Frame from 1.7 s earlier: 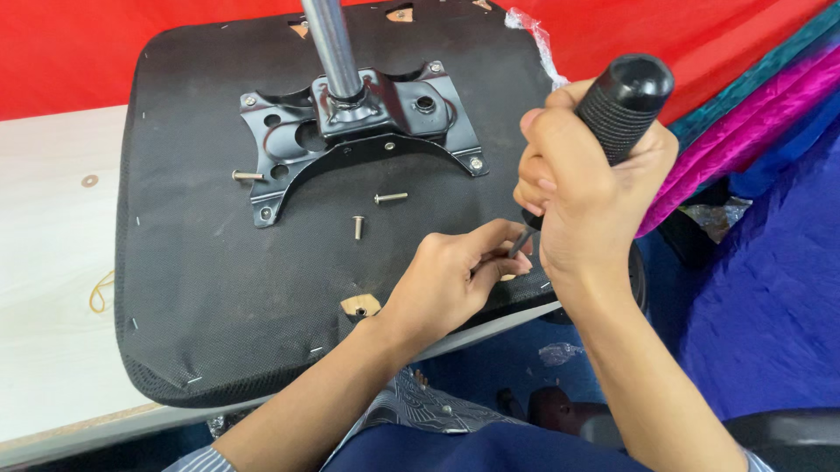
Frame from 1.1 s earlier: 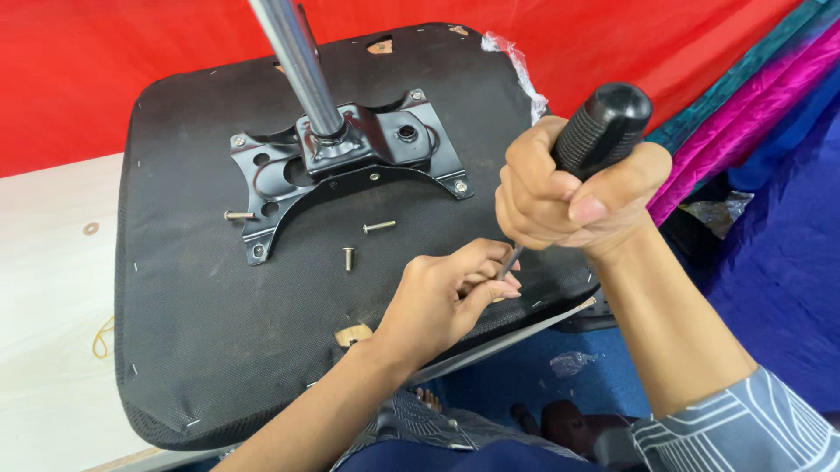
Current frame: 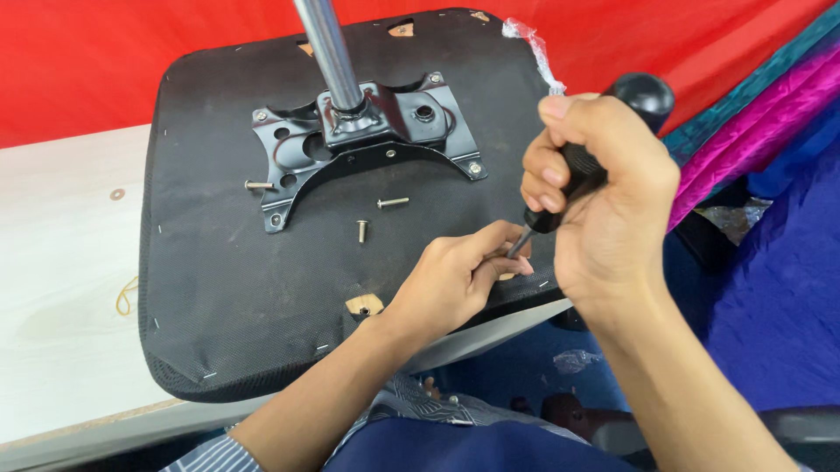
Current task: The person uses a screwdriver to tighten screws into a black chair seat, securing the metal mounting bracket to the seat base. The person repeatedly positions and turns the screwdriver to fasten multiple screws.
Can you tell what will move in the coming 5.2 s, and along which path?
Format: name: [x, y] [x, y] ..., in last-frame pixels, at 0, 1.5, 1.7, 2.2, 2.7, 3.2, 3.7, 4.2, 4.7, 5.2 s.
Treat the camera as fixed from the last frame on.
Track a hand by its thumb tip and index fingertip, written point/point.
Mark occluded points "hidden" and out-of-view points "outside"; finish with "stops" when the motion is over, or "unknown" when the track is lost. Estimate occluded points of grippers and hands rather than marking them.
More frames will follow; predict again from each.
black-handled screwdriver: [581, 170] [563, 148] [558, 166] [587, 180] [582, 171] [601, 140] [514, 138] [527, 120] [546, 146] [524, 172]
left hand: [512, 258]/[524, 234] [502, 251]/[514, 241] [508, 257]/[533, 239] [504, 272]/[514, 253] [506, 257]/[527, 242] [496, 268]/[521, 265] [476, 260]/[512, 254] [501, 256]/[518, 240] [500, 254]/[514, 245] [500, 265]/[509, 247]
right hand: [572, 102]/[572, 141] [527, 145]/[549, 179] [532, 205]/[548, 208] [555, 150]/[566, 135] [584, 211]/[583, 196] [672, 171]/[639, 157] [477, 87]/[498, 97] [512, 115]/[524, 134] [523, 202]/[527, 140] [525, 222]/[513, 87]

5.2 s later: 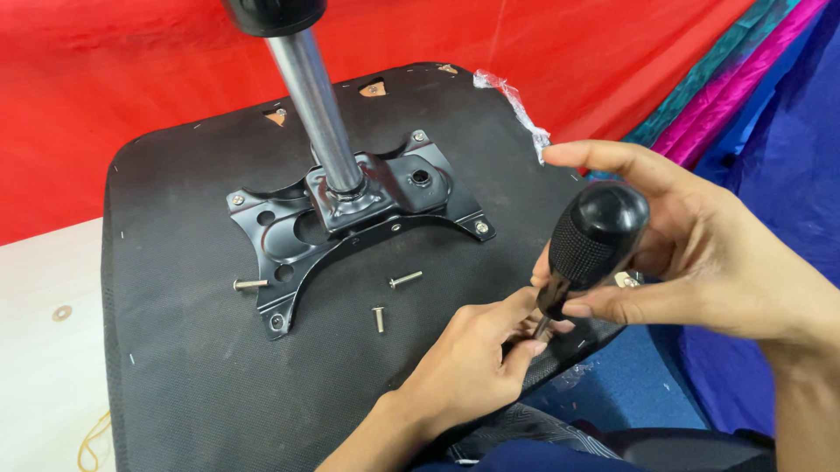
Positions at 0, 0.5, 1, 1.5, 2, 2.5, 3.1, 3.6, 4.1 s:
black-handled screwdriver: [577, 260] [622, 243] [588, 247] [621, 256] [657, 263] [608, 248] [632, 245] [632, 223] [661, 236]
left hand: [542, 340]/[548, 319] [542, 337]/[558, 317] [545, 329]/[545, 324] [553, 333]/[553, 312] [552, 335]/[565, 324] [560, 338]/[555, 328] [555, 330]/[570, 322] [543, 321]/[570, 313] [554, 329]/[561, 312]
right hand: [588, 314]/[548, 167] [572, 315]/[579, 257] [571, 313]/[550, 272] [559, 279]/[578, 237] [606, 268]/[621, 221] [584, 319]/[574, 260] [594, 304]/[595, 243] [611, 274]/[590, 220] [617, 224]/[640, 263]

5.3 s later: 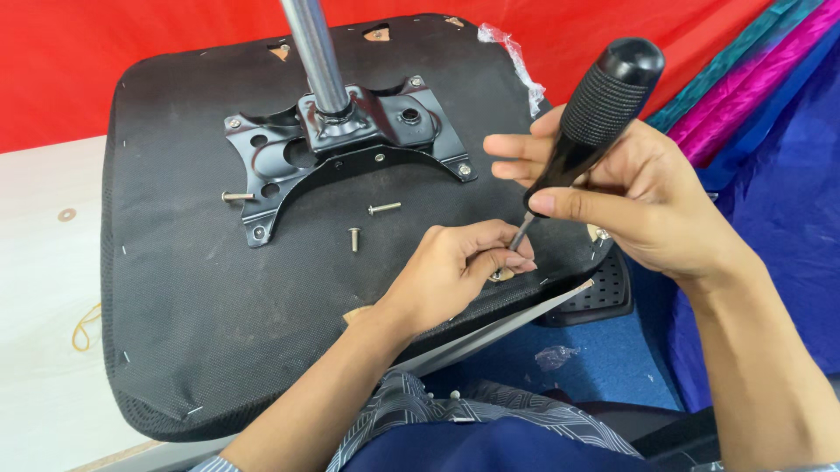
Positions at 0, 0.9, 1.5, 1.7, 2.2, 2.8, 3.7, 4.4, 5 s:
black-handled screwdriver: [575, 151] [545, 160] [576, 153] [587, 152] [567, 173] [554, 221] [576, 196] [563, 217] [525, 147]
left hand: [514, 253]/[527, 251] [520, 261]/[539, 260] [520, 260]/[526, 261] [524, 261]/[524, 256] [506, 266]/[510, 262] [498, 269]/[504, 260] [515, 268]/[527, 261] [505, 280]/[518, 269] [508, 272]/[501, 261]
right hand: [547, 205]/[528, 132] [514, 203]/[513, 176] [519, 219]/[539, 156] [540, 216]/[546, 176] [544, 224]/[516, 150] [529, 265]/[517, 225] [554, 242]/[528, 199] [541, 273]/[560, 245] [475, 164]/[504, 130]

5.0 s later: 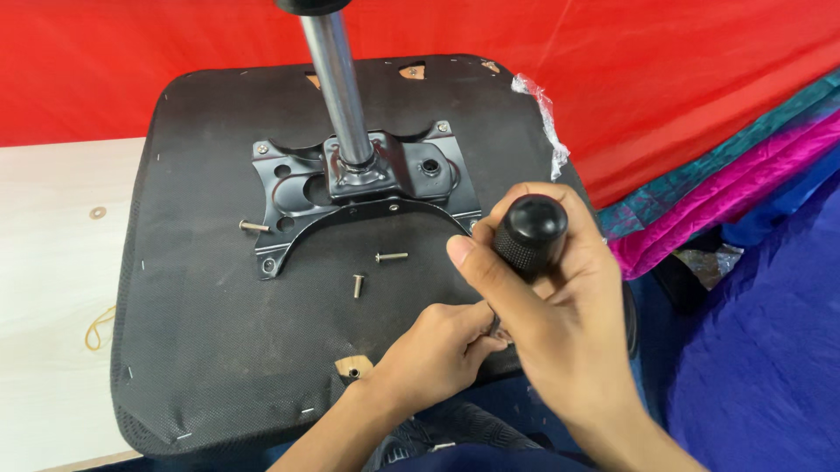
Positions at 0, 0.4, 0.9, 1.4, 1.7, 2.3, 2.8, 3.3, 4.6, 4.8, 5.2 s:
black-handled screwdriver: [521, 249] [538, 286] [571, 275] [530, 236] [585, 294] [562, 257] [573, 264] [528, 263] [578, 277] [572, 263] [542, 246]
left hand: [497, 343]/[492, 330] [504, 348]/[498, 332] [493, 341]/[520, 329] [500, 323]/[502, 323] [510, 339]/[519, 322] [508, 345]/[517, 334] [504, 341]/[514, 328] [492, 342]/[517, 335] [507, 330]/[537, 320] [503, 322]/[514, 325] [480, 320]/[478, 327]
right hand: [468, 256]/[502, 228] [468, 287]/[495, 304] [554, 341]/[569, 311] [512, 242]/[507, 246] [520, 278]/[541, 294] [587, 318]/[573, 284] [516, 277]/[556, 222] [497, 305]/[510, 295] [673, 227]/[552, 253] [684, 182]/[548, 257] [489, 291]/[537, 194]

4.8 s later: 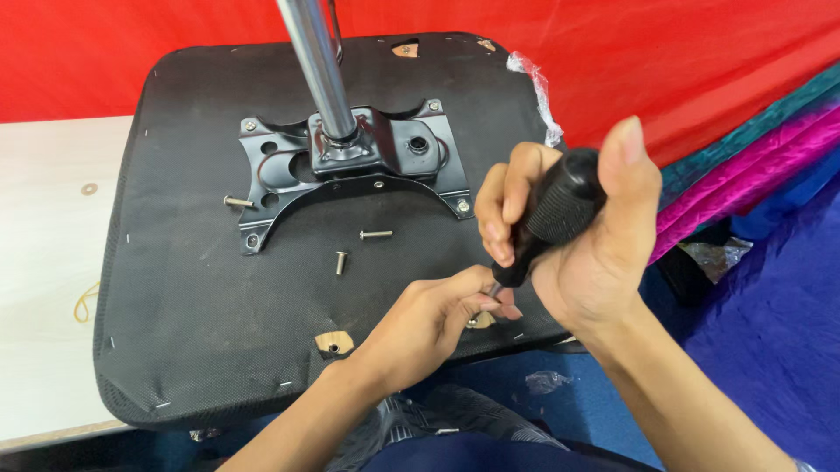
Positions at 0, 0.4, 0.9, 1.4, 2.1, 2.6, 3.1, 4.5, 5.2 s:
black-handled screwdriver: [541, 226] [509, 209] [517, 218] [522, 228] [515, 218] [541, 210] [533, 211] [515, 220] [596, 229]
left hand: [484, 296]/[495, 299] [465, 297]/[463, 305] [490, 300]/[486, 289] [488, 309]/[502, 310] [500, 315]/[493, 300] [489, 318]/[502, 311] [489, 309]/[494, 292] [493, 323]/[477, 311] [491, 318]/[507, 293]
right hand: [645, 132]/[520, 223] [454, 254]/[506, 156] [698, 152]/[505, 252] [675, 136]/[475, 235] [664, 151]/[495, 187] [670, 76]/[554, 230] [622, 156]/[531, 138] [472, 267]/[488, 200] [528, 276]/[533, 214]

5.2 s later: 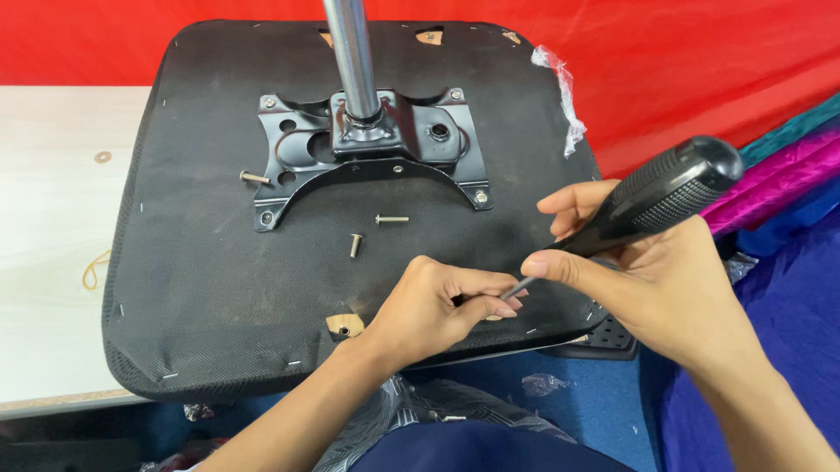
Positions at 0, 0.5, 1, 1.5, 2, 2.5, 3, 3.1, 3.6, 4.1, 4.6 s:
black-handled screwdriver: [614, 223] [568, 197] [548, 203] [567, 196] [554, 193] [568, 204] [566, 231] [560, 226] [567, 207] [573, 221] [603, 231]
left hand: [501, 307]/[518, 284] [507, 312]/[520, 290] [499, 304]/[504, 296] [492, 303]/[514, 286] [499, 308]/[508, 289] [499, 304]/[512, 304] [499, 308]/[502, 291] [497, 311]/[494, 296] [495, 299]/[524, 299] [512, 305]/[517, 300] [489, 301]/[520, 286]
right hand: [543, 265]/[553, 206] [528, 253]/[556, 176] [505, 256]/[522, 215] [536, 243]/[549, 175] [523, 239]/[533, 186] [533, 253]/[539, 185] [518, 281]/[535, 224] [522, 279]/[540, 207] [516, 256]/[530, 208] [534, 272]/[546, 185] [519, 262]/[510, 217]

